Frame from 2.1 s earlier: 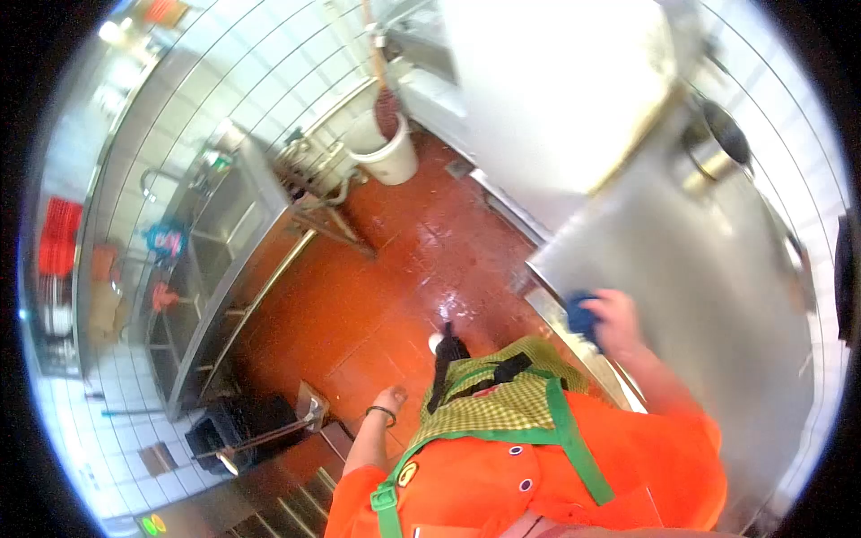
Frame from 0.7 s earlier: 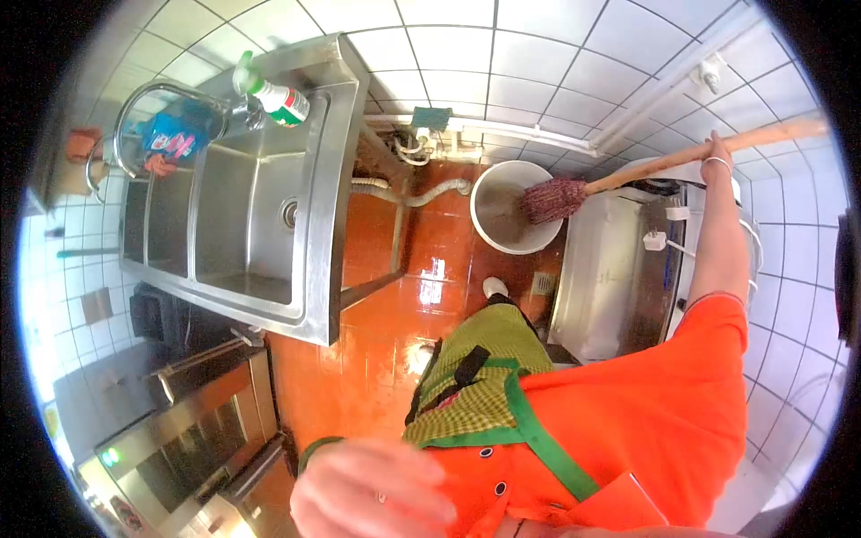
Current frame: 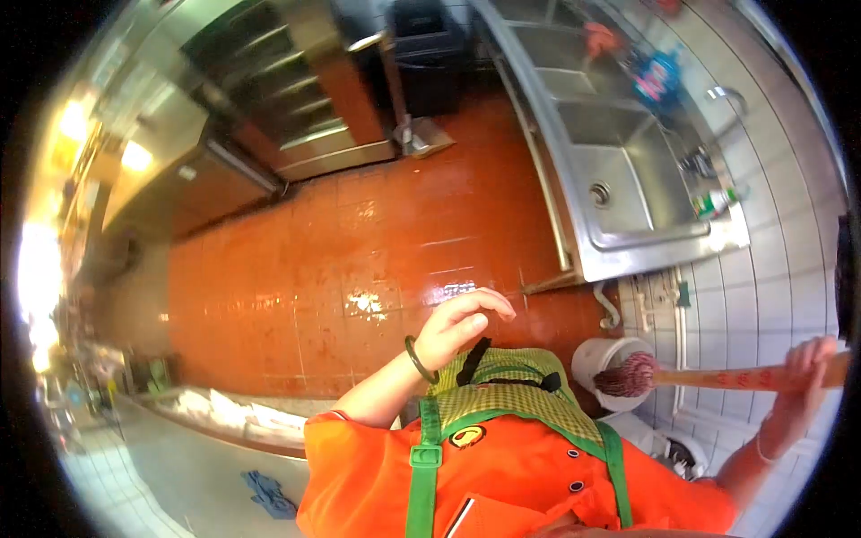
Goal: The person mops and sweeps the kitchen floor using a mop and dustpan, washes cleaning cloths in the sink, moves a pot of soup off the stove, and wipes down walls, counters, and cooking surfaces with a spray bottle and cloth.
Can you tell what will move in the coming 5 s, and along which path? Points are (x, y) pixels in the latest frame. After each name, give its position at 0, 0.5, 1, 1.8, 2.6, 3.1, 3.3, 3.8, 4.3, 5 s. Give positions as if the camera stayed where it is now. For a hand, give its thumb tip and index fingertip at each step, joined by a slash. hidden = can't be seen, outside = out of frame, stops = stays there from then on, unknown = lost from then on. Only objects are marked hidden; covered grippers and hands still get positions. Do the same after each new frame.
wooden-handled string mop: (713, 379) (458, 256) (396, 261) (502, 188) (496, 136) (445, 244) (450, 248) (486, 207) (386, 275) (474, 274)
left hand: (485, 325)/(507, 320) (367, 262)/(396, 261) (413, 241)/(412, 246) (515, 194)/(511, 201) (497, 116)/(490, 108) (403, 299)/(397, 297) (411, 286)/(405, 286) (494, 191)/(491, 181) (310, 296)/(314, 287) (460, 277)/(469, 268)
right hand: (821, 354)/(814, 360) (372, 313)/(368, 283) (464, 253)/(470, 252) (511, 247)/(520, 247) (474, 115)/(476, 120) (353, 305)/(364, 312) (355, 296)/(369, 308) (438, 220)/(458, 225) (231, 312)/(250, 326) (366, 280)/(382, 294)

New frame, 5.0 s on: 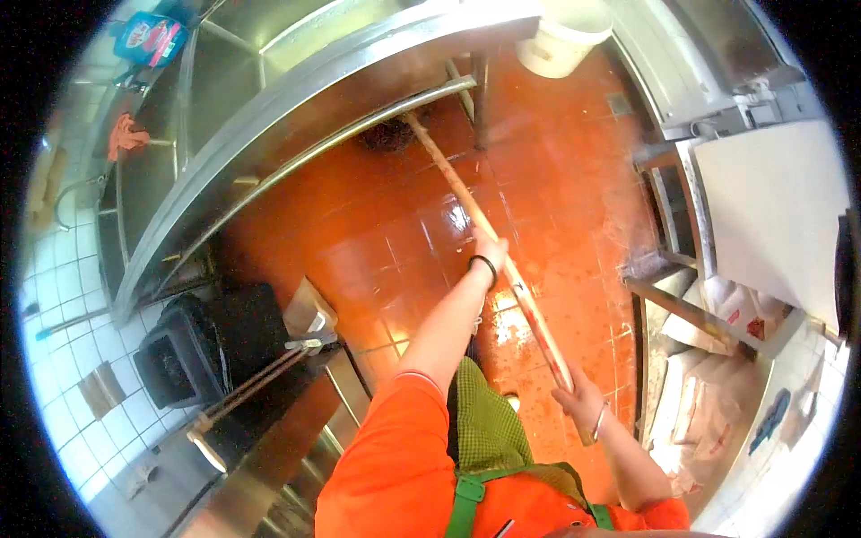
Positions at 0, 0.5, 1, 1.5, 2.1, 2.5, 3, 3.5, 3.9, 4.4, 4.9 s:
wooden-handled string mop: (475, 215) (551, 372) (575, 252) (578, 176) (590, 338) (655, 209) (637, 213) (642, 249) (663, 198) (650, 256) (631, 290)
left hand: (504, 240)/(484, 229) (578, 446)/(558, 437) (591, 306)/(586, 302) (576, 213)/(563, 189) (573, 412)/(572, 386) (632, 284)/(638, 250) (620, 259)/(611, 223) (622, 338)/(614, 303) (647, 282)/(642, 238) (633, 301)/(625, 294) (615, 385)/(607, 386)
right hand: (554, 393)/(565, 361) outside/(588, 534) (617, 466)/(630, 434) (587, 344)/(585, 317) (528, 536)/(536, 518) (609, 412)/(621, 384) (599, 357)/(603, 341) (572, 445)/(575, 434) (596, 409)/(608, 384) (580, 470)/(582, 453) (543, 526)/(553, 516)

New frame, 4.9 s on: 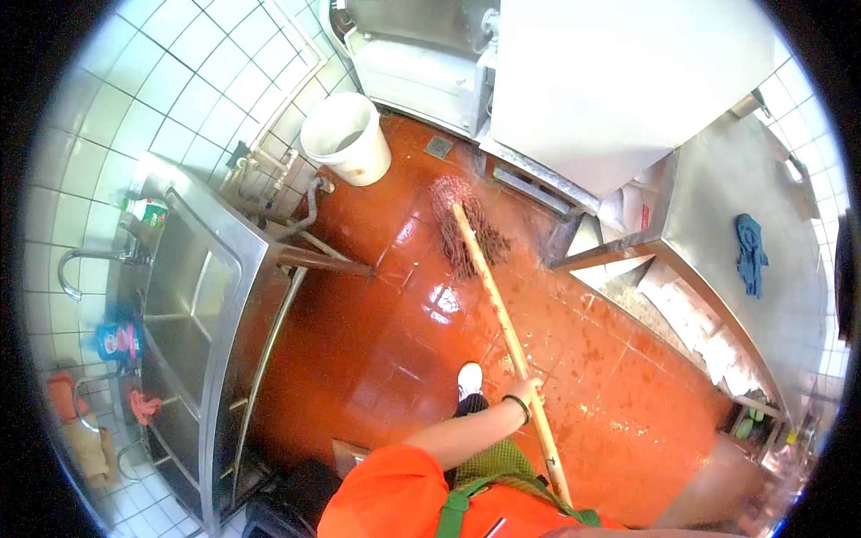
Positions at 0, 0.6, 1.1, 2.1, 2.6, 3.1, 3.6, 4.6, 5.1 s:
wooden-handled string mop: (498, 307) (448, 251) (518, 374) (509, 266) (525, 366) (533, 382) (558, 383) (655, 479) (696, 514)
left hand: (542, 379)/(535, 384) (468, 280)/(455, 273) (553, 431)/(551, 436) (527, 289)/(517, 283) (542, 397)/(536, 402) (544, 443)/(541, 443) (552, 413)/(543, 404) (641, 484)/(632, 484) (686, 528)/(681, 530)
right hand: (568, 515)/(580, 501) (488, 395)/(491, 381) outside/(580, 531) (543, 363)/(538, 368) (536, 517)/(538, 508) outside/(527, 533) (543, 529)/(548, 509) outside unknown

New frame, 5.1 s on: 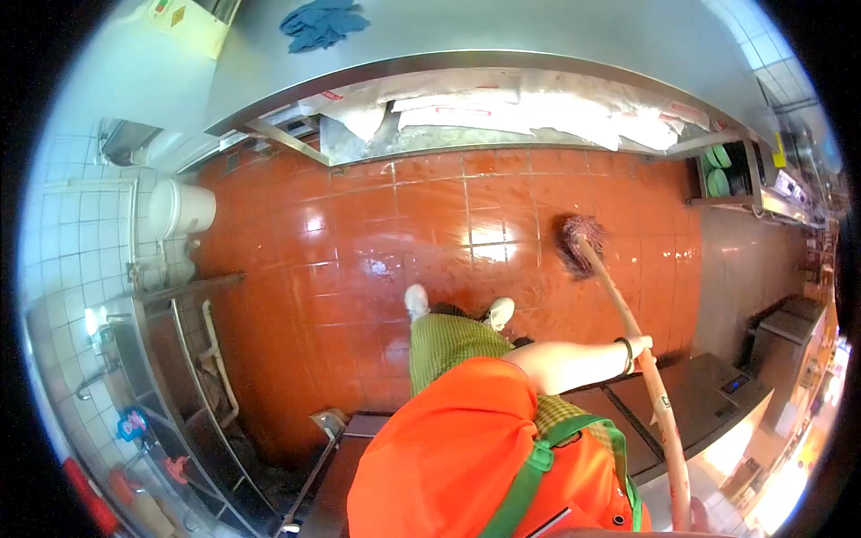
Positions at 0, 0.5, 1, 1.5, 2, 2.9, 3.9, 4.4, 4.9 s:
wooden-handled string mop: (627, 316) (473, 223) (416, 264) (621, 333) (524, 307) (293, 294) (580, 380) (395, 306) (522, 292)
left hand: (652, 343)/(647, 347) (508, 232)/(508, 237) (456, 274)/(450, 274) (651, 341)/(646, 347) (568, 295)/(569, 297) (324, 276)/(325, 277) (622, 355)/(624, 357) (427, 293)/(429, 299) (522, 297)/(523, 304)
right hand: (665, 530)/(676, 487) (566, 432)/(573, 356) (574, 417)/(557, 359) (734, 495)/(741, 466) (676, 489)/(677, 447) (408, 338)/(377, 310) (735, 475)/(734, 457) (514, 415)/(515, 393) (625, 411)/(617, 393)

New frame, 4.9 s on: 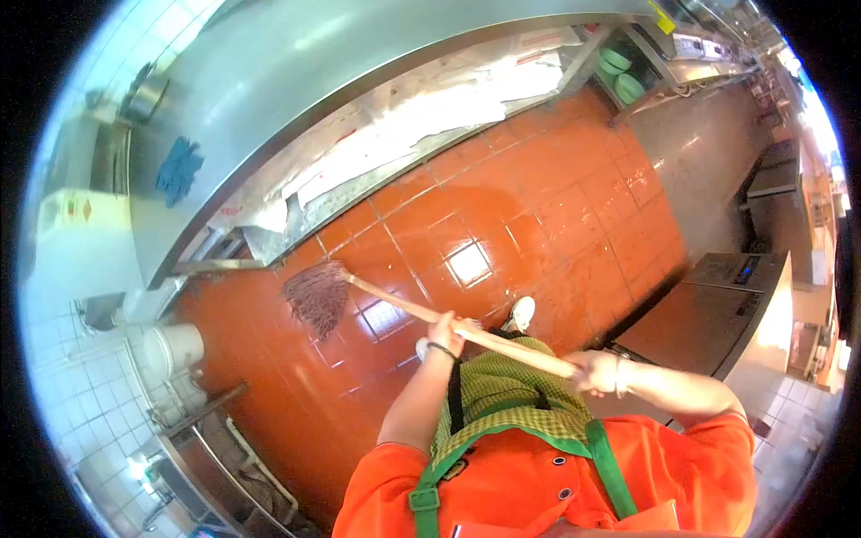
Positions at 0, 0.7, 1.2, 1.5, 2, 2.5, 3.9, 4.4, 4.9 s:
wooden-handled string mop: (422, 313) (627, 227) (637, 155) (642, 148) (607, 222) (524, 326) (638, 166) (629, 104) (614, 111)
left hand: (447, 311)/(452, 317) (640, 271)/(635, 275) (630, 193)/(623, 192) (630, 178)/(620, 175) (583, 263)/(570, 258) (509, 367)/(505, 368) (631, 211)/(624, 208) (621, 128)/(616, 127) (604, 135)/(598, 132)
right hand: (570, 391)/(557, 373) (681, 385)/(676, 372) (674, 250)/(671, 251) (655, 216)/(649, 219) (574, 368)/(557, 363) (371, 537)/(395, 537) (632, 261)/(648, 247) (618, 140)/(629, 139) (614, 163)/(624, 154)

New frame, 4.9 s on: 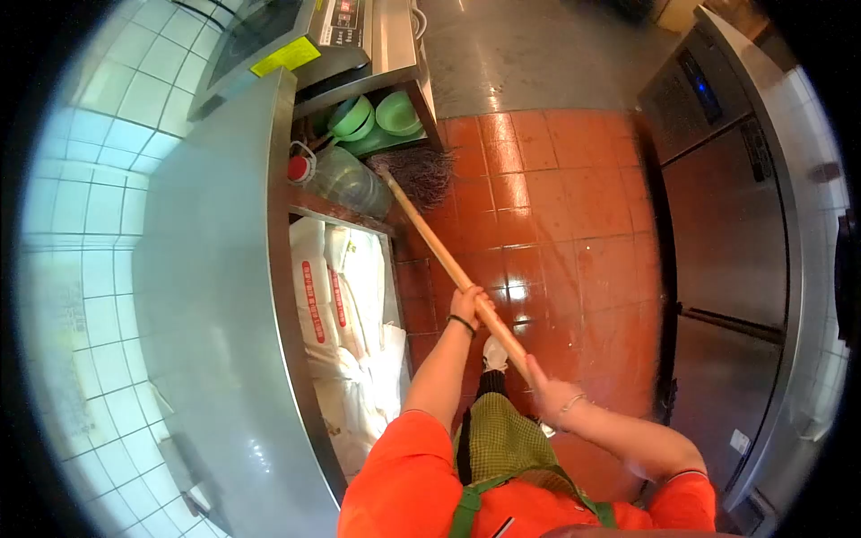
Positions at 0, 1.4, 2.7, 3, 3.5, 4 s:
wooden-handled string mop: (452, 269) (599, 400) (587, 527) outside (619, 476) (703, 270)
left hand: (481, 287)/(471, 284) (605, 411)/(600, 406) outside outside (604, 511)/(607, 510) (676, 304)/(688, 292)
right hand: (544, 409)/(536, 355) outside outside unknown

